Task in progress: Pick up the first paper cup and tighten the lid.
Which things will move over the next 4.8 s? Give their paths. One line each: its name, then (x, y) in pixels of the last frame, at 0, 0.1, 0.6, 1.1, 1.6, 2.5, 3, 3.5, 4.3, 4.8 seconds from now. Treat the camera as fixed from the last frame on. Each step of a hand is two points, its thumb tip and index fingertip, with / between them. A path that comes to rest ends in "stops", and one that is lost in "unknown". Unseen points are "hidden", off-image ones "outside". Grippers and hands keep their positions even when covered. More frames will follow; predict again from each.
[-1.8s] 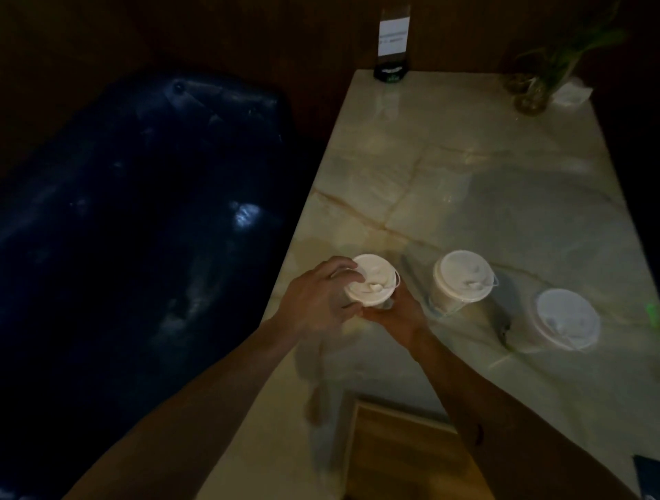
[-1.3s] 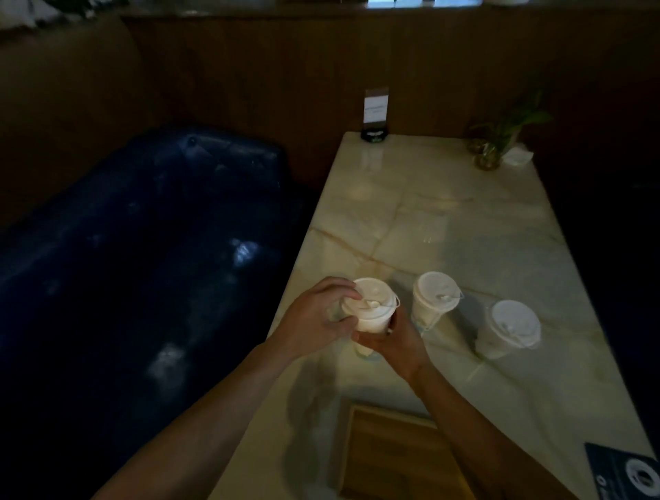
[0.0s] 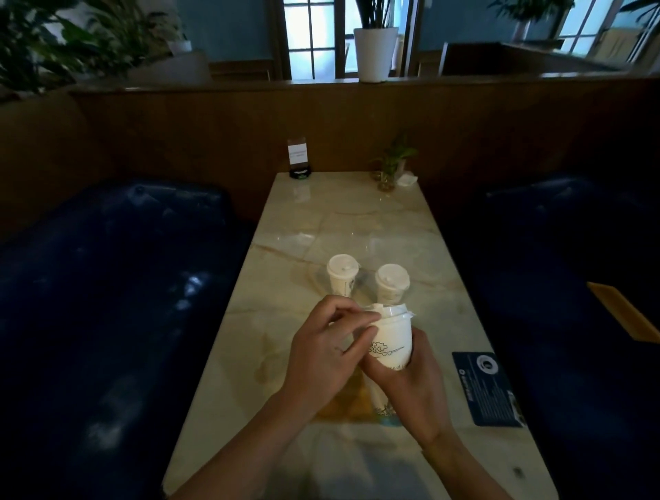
white lidded paper cup: (387, 363) (388, 361) (391, 350) (382, 355) (376, 329) (380, 362) (378, 332) (383, 349) (383, 335) (387, 354)
left hand: (372, 327)/(375, 311) (372, 324)/(373, 311) (376, 315)/(377, 306) (360, 321)/(359, 313) (361, 297)/(359, 289) (355, 324)/(355, 317) (364, 303)/(362, 294) (360, 313)/(361, 305) (371, 310)/(370, 304) (367, 314)/(364, 306)
right hand: (357, 355)/(388, 330) (358, 353)/(392, 326) (363, 344)/(387, 319) (364, 350)/(371, 331) (346, 331)/(380, 296) (361, 368)/(380, 328) (349, 333)/(386, 299) (371, 354)/(370, 323) (356, 334)/(382, 303) (382, 346)/(366, 328)

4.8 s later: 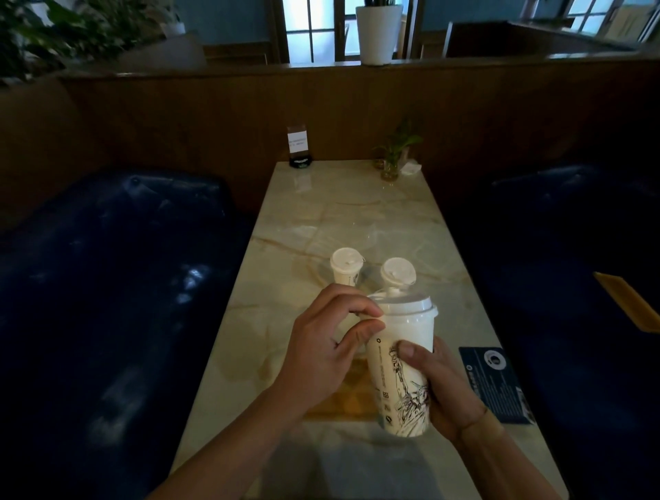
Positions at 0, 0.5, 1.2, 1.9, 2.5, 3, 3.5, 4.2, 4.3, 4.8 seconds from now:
white lidded paper cup: (401, 364) (391, 333) (392, 355) (394, 347) (377, 336) (385, 344) (385, 355) (386, 365) (385, 368) (363, 376)
left hand: (378, 319)/(375, 310) (379, 308)/(374, 301) (357, 318)/(358, 312) (373, 320)/(369, 310) (366, 303)/(369, 299) (376, 316)/(369, 309) (359, 320)/(356, 311) (370, 320)/(375, 311) (365, 323)/(372, 313) (339, 322)/(347, 313)
right hand: (394, 353)/(375, 331) (357, 335)/(389, 294) (381, 352)/(369, 318) (374, 350)/(375, 310) (351, 339)/(368, 293) (351, 343)/(372, 302) (358, 358)/(373, 306) (356, 369)/(372, 316) (357, 370)/(371, 319) (336, 367)/(351, 328)

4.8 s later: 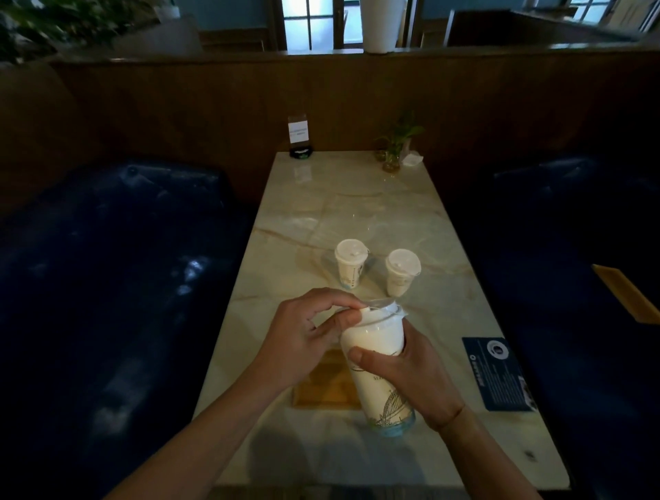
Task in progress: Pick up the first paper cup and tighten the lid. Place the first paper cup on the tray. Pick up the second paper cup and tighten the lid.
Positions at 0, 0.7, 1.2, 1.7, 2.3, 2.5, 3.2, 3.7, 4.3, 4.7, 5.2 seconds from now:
white lidded paper cup: (378, 366) (334, 370) (320, 344) (318, 353) (317, 355) (316, 354) (312, 355) (310, 361) stops
left hand: (355, 313)/(363, 304) (297, 350)/(305, 326) (298, 351)/(299, 324) (297, 364)/(298, 338) (296, 368)/(297, 341) (295, 366)/(297, 340) (294, 373)/(289, 333) (292, 332)/(293, 319) (343, 263)/(343, 245) (356, 266)/(353, 251) (351, 258)/(351, 247)
right hand: (352, 357)/(363, 319) (303, 374)/(323, 337) (312, 374)/(328, 327) (307, 377)/(323, 340) (307, 382)/(327, 343) (306, 379)/(326, 341) (317, 396)/(337, 342) (366, 378)/(373, 354) (350, 299)/(366, 283) (344, 288)/(361, 264) (340, 276)/(355, 260)

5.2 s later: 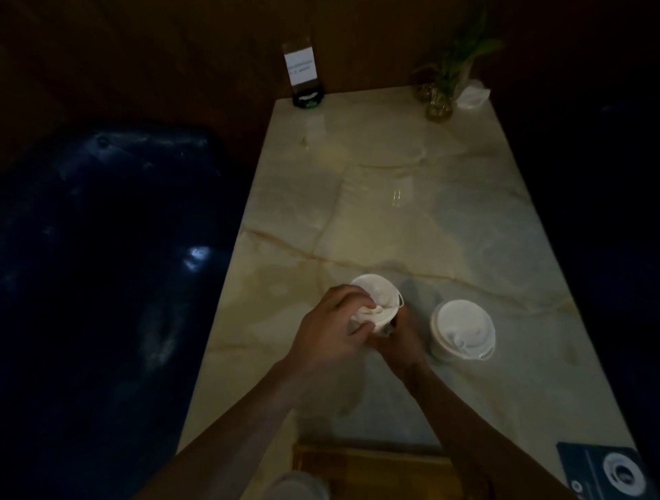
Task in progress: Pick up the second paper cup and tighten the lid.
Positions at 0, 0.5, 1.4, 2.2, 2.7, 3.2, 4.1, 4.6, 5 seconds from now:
white lidded paper cup: (375, 306) (352, 354) outside outside outside outside outside outside outside
left hand: (371, 324)/(372, 303) (321, 329)/(331, 302) outside/(162, 498) outside outside outside outside outside outside
right hand: (356, 336)/(381, 299) (319, 383)/(359, 318) outside/(249, 461) outside/(189, 486) outside/(178, 467) outside outside outside/(176, 435) outside/(144, 453)

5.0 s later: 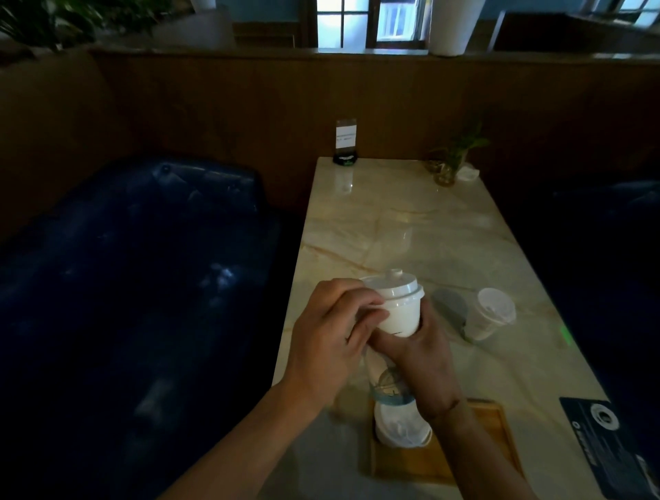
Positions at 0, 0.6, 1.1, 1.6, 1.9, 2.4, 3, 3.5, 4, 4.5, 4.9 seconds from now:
white lidded paper cup: (393, 336) (397, 360) (392, 332) (403, 363) (389, 346) (395, 326) (382, 342) (382, 334) (382, 357) (371, 350) (380, 354)
left hand: (381, 309)/(373, 298) (368, 326)/(364, 315) (384, 307)/(380, 298) (374, 328)/(369, 317) (359, 306)/(356, 300) (381, 293)/(374, 285) (365, 301)/(367, 293) (381, 300)/(376, 291) (382, 321)/(374, 311) (366, 315)/(371, 312) (386, 331)/(374, 318)
right hand: (364, 335)/(386, 297) (379, 352)/(375, 312) (360, 332)/(386, 296) (381, 358)/(381, 316) (361, 342)/(376, 301) (363, 329)/(390, 289) (354, 344)/(377, 302) (351, 334)/(371, 291) (359, 359)/(359, 317) (348, 352)/(354, 307) (357, 362)/(363, 316)

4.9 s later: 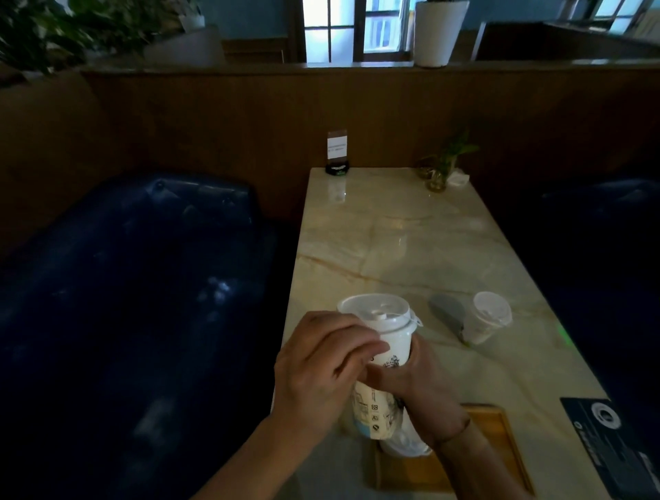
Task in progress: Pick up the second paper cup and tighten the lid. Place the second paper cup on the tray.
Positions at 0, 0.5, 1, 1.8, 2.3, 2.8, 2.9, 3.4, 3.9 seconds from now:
white lidded paper cup: (378, 364) (400, 360) (475, 398) (537, 411) (497, 427) (471, 426) stops
left hand: (383, 341)/(371, 328) (391, 336)/(392, 326) (471, 364)/(476, 358) (541, 418)/(547, 397) (483, 446)/(482, 394) (453, 435)/(460, 401) (452, 435)/(460, 402) (450, 434)/(457, 404) (460, 417)/(458, 385)
right hand: (356, 373)/(361, 326) (366, 385)/(390, 320) (441, 406)/(448, 349) (502, 438)/(500, 368) (482, 451)/(480, 394) (460, 454)/(456, 399) (460, 454)/(456, 400) (459, 462)/(453, 408) (498, 467)/(483, 413)

